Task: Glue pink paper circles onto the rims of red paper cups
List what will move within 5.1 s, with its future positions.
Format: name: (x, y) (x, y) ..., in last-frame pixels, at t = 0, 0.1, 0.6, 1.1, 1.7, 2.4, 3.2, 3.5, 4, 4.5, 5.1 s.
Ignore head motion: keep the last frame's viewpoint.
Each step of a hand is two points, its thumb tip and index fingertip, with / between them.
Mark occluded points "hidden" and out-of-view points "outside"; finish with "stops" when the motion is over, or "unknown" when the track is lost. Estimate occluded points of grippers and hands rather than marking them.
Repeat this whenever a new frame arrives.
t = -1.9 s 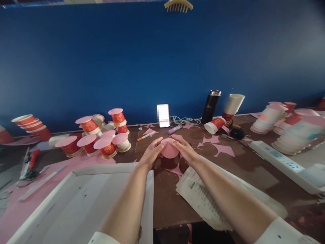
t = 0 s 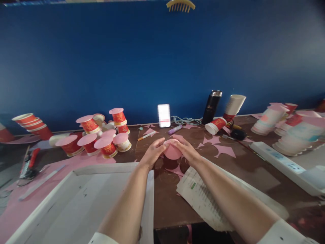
red paper cup with pink circle lid: (172, 155) (172, 154) (172, 154) (173, 152) (173, 151) (173, 147) (172, 145) (172, 145) (171, 144) stops

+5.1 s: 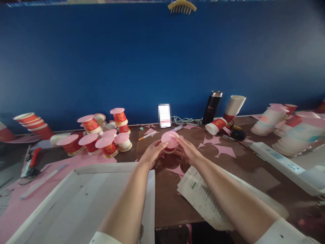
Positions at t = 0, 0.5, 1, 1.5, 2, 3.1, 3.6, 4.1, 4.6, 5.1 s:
red paper cup with pink circle lid: (170, 142) (169, 143) (168, 141) (166, 144) (170, 147) (151, 139) (154, 140) stops
left hand: (168, 142)/(169, 140) (166, 140)/(167, 141) (174, 149)/(164, 133) (172, 149)/(168, 138) (174, 154)/(171, 142) (156, 139)/(149, 138) (160, 142)/(151, 137) unknown
right hand: (175, 136)/(172, 138) (174, 137)/(171, 139) (175, 136)/(170, 139) (175, 140)/(174, 129) (169, 146)/(169, 133) (187, 131)/(186, 130) (182, 136)/(184, 132) (177, 146)/(176, 144) stops

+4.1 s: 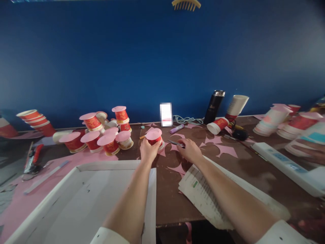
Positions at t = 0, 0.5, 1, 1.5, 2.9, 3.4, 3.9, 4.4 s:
red paper cup with pink circle lid: (155, 138) (155, 138) (156, 138) (145, 132) (132, 128) stops
white and orange pen-shaped tool: (143, 136) (143, 136) (143, 136) hidden (148, 130) (148, 131) (152, 134) (153, 137)

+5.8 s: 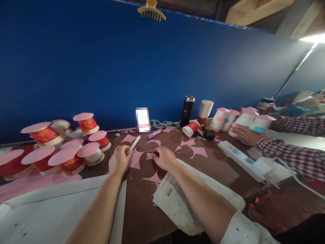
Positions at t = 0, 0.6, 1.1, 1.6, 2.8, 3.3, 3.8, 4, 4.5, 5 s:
black-handled scissors: (153, 152) (152, 152) (152, 150) (147, 147) stops
white and orange pen-shaped tool: (133, 145) (133, 144) (136, 146) (145, 144) (152, 146) (157, 144) (156, 145) (160, 140) (160, 139) (167, 139)
left hand: (131, 150)/(130, 150) (132, 149)/(130, 149) (133, 151)/(132, 150) (142, 149)/(141, 149) (147, 152)/(146, 154) (133, 147)/(135, 147) (139, 149)/(140, 151) (139, 149)/(140, 151) (141, 152)/(142, 153) (143, 154)/(144, 156)
right hand: (153, 154)/(153, 153) (153, 154)/(152, 153) (153, 153)/(152, 153) (148, 149)/(148, 149) (148, 150)/(148, 149) (156, 141)/(157, 147) (155, 143)/(155, 147) (160, 138)/(159, 141) (161, 138)/(159, 139) (168, 141)/(169, 140)

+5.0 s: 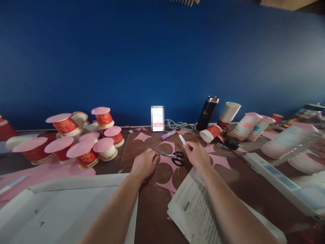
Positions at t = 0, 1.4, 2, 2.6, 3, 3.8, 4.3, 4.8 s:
black-handled scissors: (172, 157) (174, 158) (172, 147) (166, 151) (188, 143) (185, 144) (189, 143) (191, 145)
left hand: (157, 156)/(158, 158) (158, 157)/(159, 161) (159, 157)/(157, 160) (159, 159)/(159, 159) (151, 151)/(152, 153) (168, 169)/(170, 158) (163, 165)/(164, 159) (160, 161)/(160, 154)
right hand: (185, 145)/(185, 143) (178, 159)/(177, 155) (171, 155)/(171, 148) (170, 151)/(168, 148) (185, 141)/(184, 138) (182, 142)/(182, 136) (184, 141)/(183, 137) (187, 140)/(185, 137)

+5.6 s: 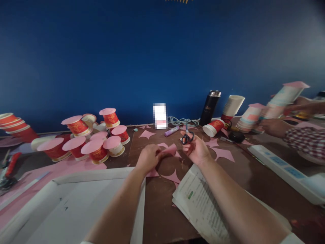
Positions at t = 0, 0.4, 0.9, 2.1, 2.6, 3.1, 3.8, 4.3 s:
black-handled scissors: (187, 136) (186, 136) (185, 137) (182, 138) (180, 139) (180, 139) (182, 139) (186, 138)
large pink paper offcut with curved cutouts: (168, 151) (153, 137) (171, 160) hidden hidden hidden hidden hidden
small pointed pink paper scrap: (147, 134) (147, 134) (147, 134) (147, 134) (149, 134) (176, 176) hidden hidden
left hand: (162, 152)/(159, 153) (147, 140)/(146, 141) (156, 164)/(157, 167) (158, 146)/(159, 143) (159, 142)/(154, 137) (171, 171)/(177, 167) (171, 177)/(172, 178) (173, 151)/(173, 151)
right hand: (188, 134)/(184, 132) (186, 134)/(182, 132) (185, 135)/(181, 133) (182, 136)/(178, 134) (180, 138)/(175, 136) (180, 138)/(176, 136) (181, 137)/(177, 135) (185, 135)/(182, 134)

